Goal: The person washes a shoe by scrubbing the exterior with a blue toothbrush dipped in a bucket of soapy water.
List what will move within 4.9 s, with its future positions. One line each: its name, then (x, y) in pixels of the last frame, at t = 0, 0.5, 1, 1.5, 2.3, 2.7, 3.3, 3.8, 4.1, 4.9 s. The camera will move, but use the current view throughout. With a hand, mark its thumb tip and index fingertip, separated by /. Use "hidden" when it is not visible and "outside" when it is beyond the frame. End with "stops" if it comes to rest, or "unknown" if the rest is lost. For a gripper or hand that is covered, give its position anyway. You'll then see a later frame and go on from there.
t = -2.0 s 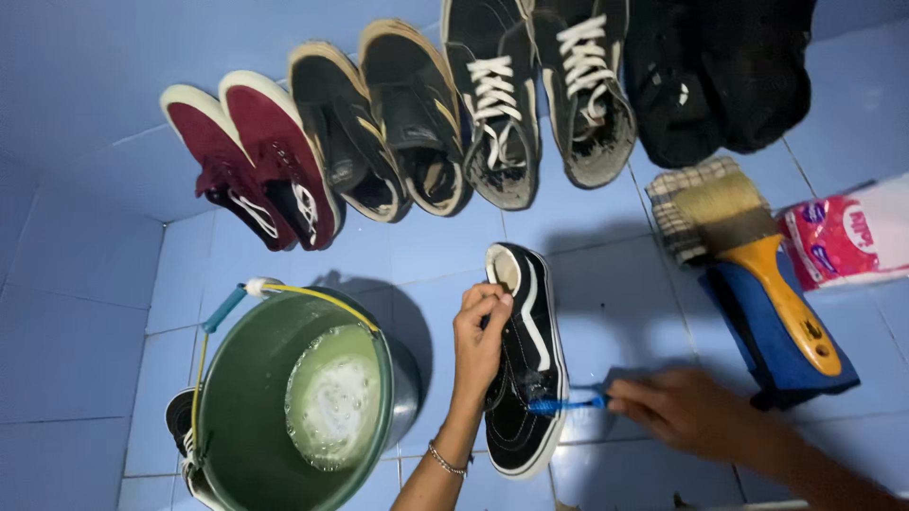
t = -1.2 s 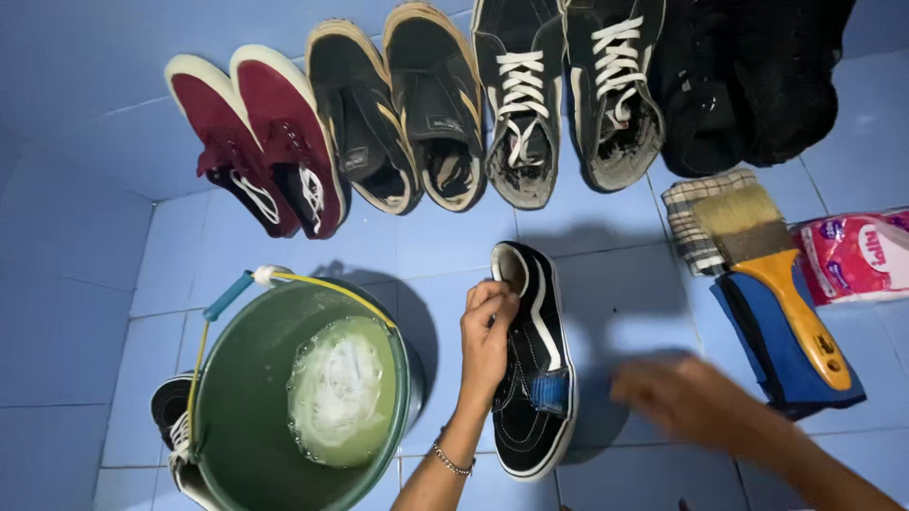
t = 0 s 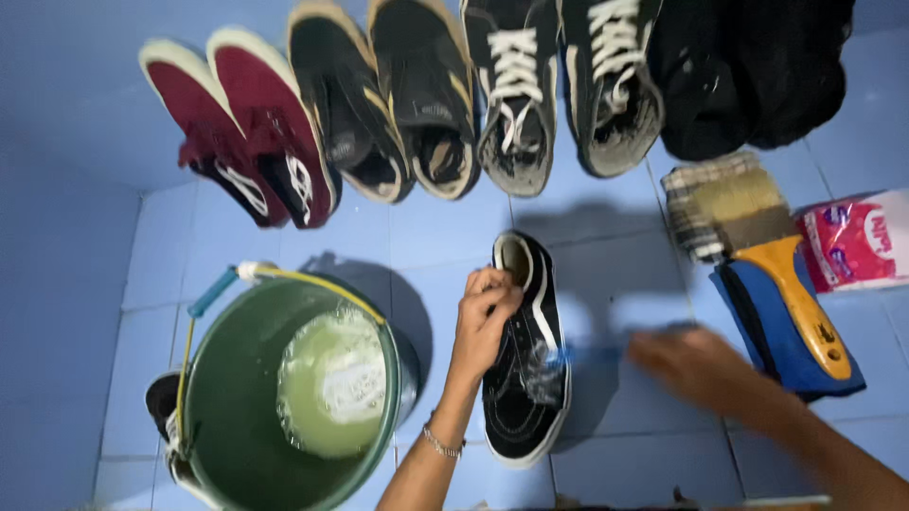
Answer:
blue toothbrush: (599, 352) (591, 398) (590, 370) (571, 393) (581, 330) (582, 345) (581, 357) (586, 330) (598, 319) (603, 346)
left hand: (517, 297)/(512, 322) (501, 291)/(503, 313) (506, 291)/(505, 316) (528, 303)/(523, 323) (521, 295)/(537, 322) (509, 294)/(536, 325) (504, 289)/(537, 325) (508, 291)/(536, 325) (536, 308)/(539, 320) (524, 302)/(513, 322)
right hand: (637, 383)/(632, 381) (620, 415)/(620, 410) (621, 389)/(623, 377) (609, 375)/(598, 370) (604, 370)/(596, 350) (614, 341)/(607, 330) (604, 358)/(601, 357) (617, 348)/(614, 333) (630, 351)/(627, 347) (623, 372)/(640, 376)

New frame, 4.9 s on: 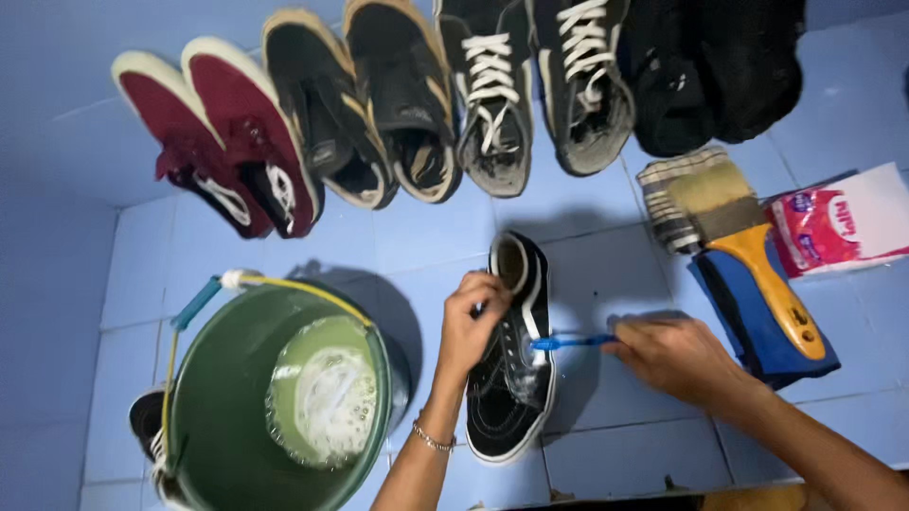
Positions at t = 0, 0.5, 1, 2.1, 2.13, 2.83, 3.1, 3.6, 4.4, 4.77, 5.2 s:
blue toothbrush: (588, 341) (569, 366) (570, 380) (551, 329) (554, 316) (553, 316) (567, 314) (570, 319) (587, 326) (569, 389) (576, 329)
left hand: (509, 300)/(500, 321) (483, 289)/(476, 316) (489, 290)/(475, 316) (499, 291)/(500, 310) (501, 290)/(499, 311) (512, 295)/(508, 316) (523, 301)/(518, 320) (509, 298)/(525, 316) (513, 299)/(506, 319) (491, 294)/(478, 321) (482, 295)/(481, 311)
right hand: (609, 365)/(626, 368) (596, 381)/(605, 378) (588, 383)/(611, 379) (567, 347)/(589, 339) (569, 332)/(590, 325) (570, 326)/(590, 316) (582, 315)/(605, 315) (584, 335)/(602, 329) (613, 355)/(620, 358) (587, 403)/(608, 395) (597, 363)/(608, 367)

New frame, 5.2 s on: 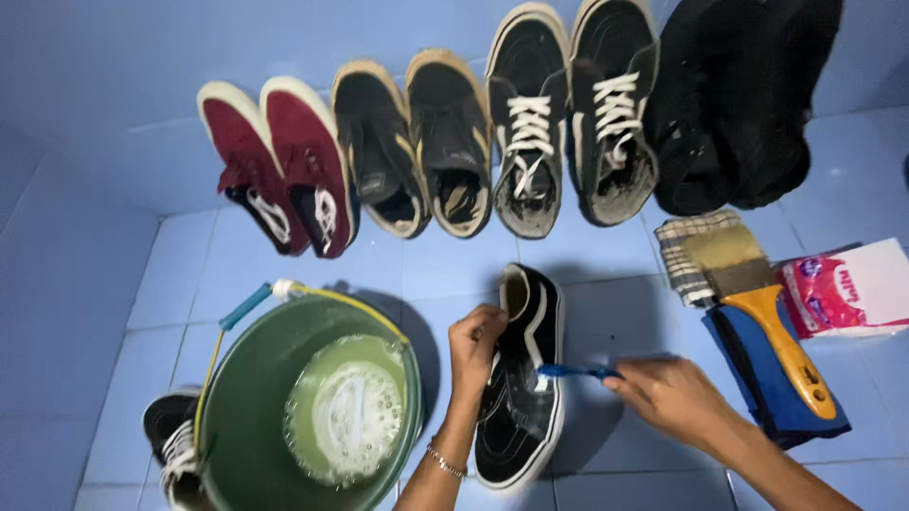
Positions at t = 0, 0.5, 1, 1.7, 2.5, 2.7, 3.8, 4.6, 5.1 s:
blue toothbrush: (591, 372) (579, 368) (569, 354) (573, 356) (573, 327) (560, 340) (564, 378) (580, 396) (582, 367)
left hand: (504, 328)/(502, 343) (501, 324)/(504, 334) (505, 323)/(507, 336) (508, 325)/(508, 341) (510, 327)/(495, 348) (524, 337)/(512, 357) (521, 337)/(525, 350) (507, 328)/(495, 353) (511, 328)/(492, 353)
right hand: (610, 407)/(621, 413) (597, 384)/(615, 394) (602, 367)/(594, 367) (598, 374)/(594, 368) (590, 318)/(611, 317) (569, 315)/(605, 314) (578, 345)/(606, 348) (626, 396)/(610, 407) (644, 377)/(615, 370)

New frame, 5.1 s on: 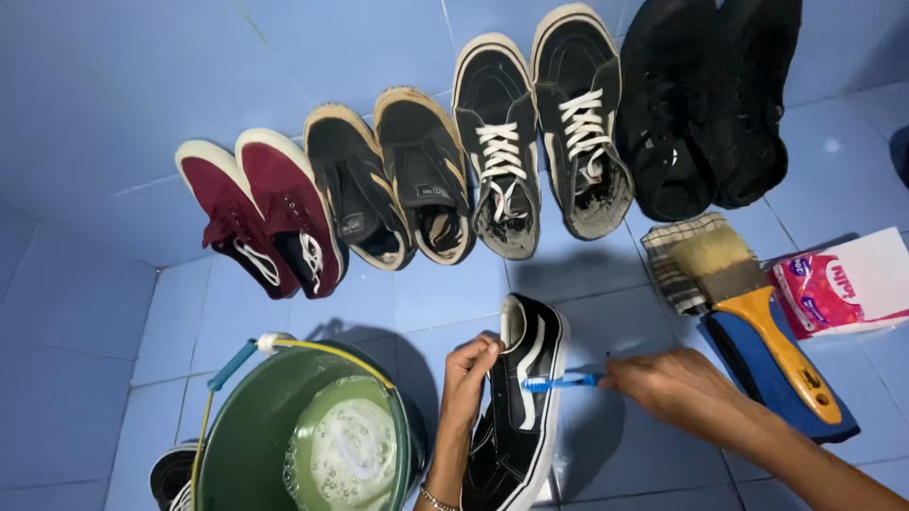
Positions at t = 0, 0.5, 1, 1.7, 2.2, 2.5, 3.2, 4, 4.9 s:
blue toothbrush: (577, 382) (570, 348) (581, 400) (598, 417) (579, 366) (574, 379) (578, 428) (579, 441) (579, 375)
left hand: (499, 352)/(482, 378) (490, 347)/(475, 374) (497, 347)/(478, 377) (494, 346)/(480, 374) (516, 348)/(522, 366) (494, 344)/(528, 363) (532, 354)/(530, 369) (502, 348)/(497, 370) (510, 346)/(510, 363)
right hand: (640, 386)/(610, 382) (603, 352)/(616, 360) (612, 426)/(622, 420) (635, 446)/(633, 437) (608, 366)/(613, 369) (596, 376)/(605, 376) (603, 418)/(608, 407) (616, 439)/(619, 429) (610, 390)/(612, 393)

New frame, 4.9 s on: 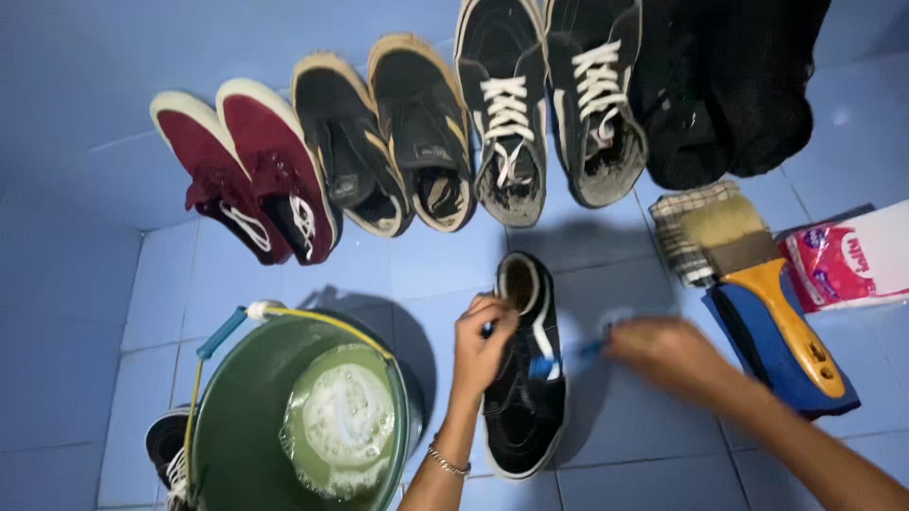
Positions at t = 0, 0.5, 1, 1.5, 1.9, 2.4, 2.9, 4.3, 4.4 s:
blue toothbrush: (582, 352) (570, 348) (574, 327) (582, 349) (589, 390) (580, 407) (579, 369) (576, 298) (576, 323)
left hand: (515, 321)/(514, 339) (511, 318)/(523, 338) (482, 316)/(525, 337) (482, 318)/(526, 336) (539, 334)/(526, 343) (492, 321)/(489, 339) (495, 318)/(491, 335) (484, 313)/(524, 334) (484, 315)/(526, 337)
right hand: (614, 367)/(615, 370) (610, 338)/(599, 339) (596, 331)/(606, 336) (615, 370)/(614, 376) (625, 385)/(627, 387) (618, 405)/(630, 410) (610, 376)/(602, 378) (615, 328)/(607, 336) (617, 340)/(611, 348)

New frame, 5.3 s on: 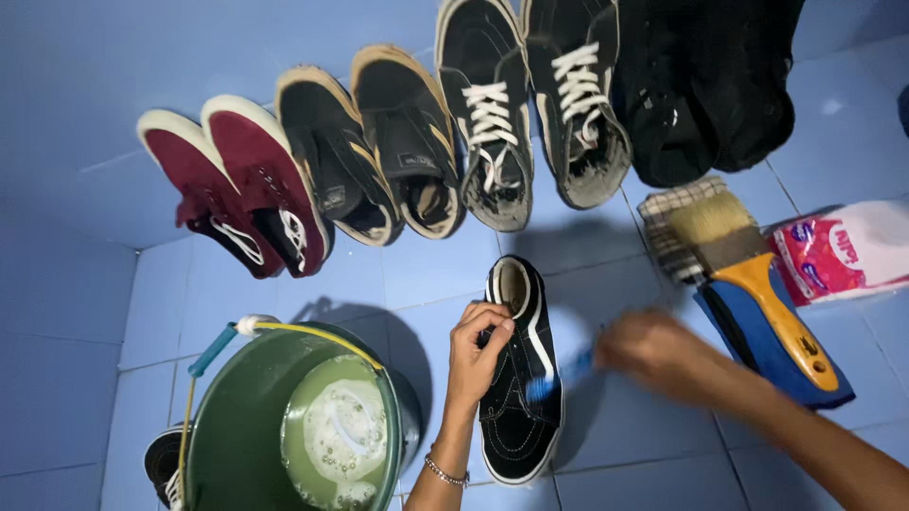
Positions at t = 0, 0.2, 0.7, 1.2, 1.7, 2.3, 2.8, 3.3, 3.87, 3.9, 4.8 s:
black sneaker with white stripe, unlaced: (521, 370) (516, 368) (509, 368) (511, 365) (511, 377) (517, 395) (513, 382) (518, 379) (515, 375) (512, 376) (513, 384)
blue toothbrush: (574, 368) (577, 360) (581, 356) (565, 323) (540, 346) (543, 360) (568, 345) (567, 337) (558, 336) (562, 322) (566, 320)
left hand: (510, 327)/(510, 341) (501, 326)/(501, 339) (487, 321)/(485, 342) (495, 324)/(491, 342) (509, 335)/(506, 349) (519, 347)/(513, 362) (497, 337)/(493, 351) (498, 334)/(493, 350) (492, 332)/(489, 348) (492, 333)/(490, 348) (490, 343)/(486, 355)
right hand: (603, 365)/(600, 363) (604, 369)/(600, 364) (607, 375)/(602, 379) (586, 327)/(592, 334) (544, 315)/(567, 309) (532, 314)/(550, 306) (607, 357)/(609, 356) (593, 362)/(589, 354) (596, 364)/(581, 353) (598, 349)/(589, 343) (603, 335)/(595, 324)

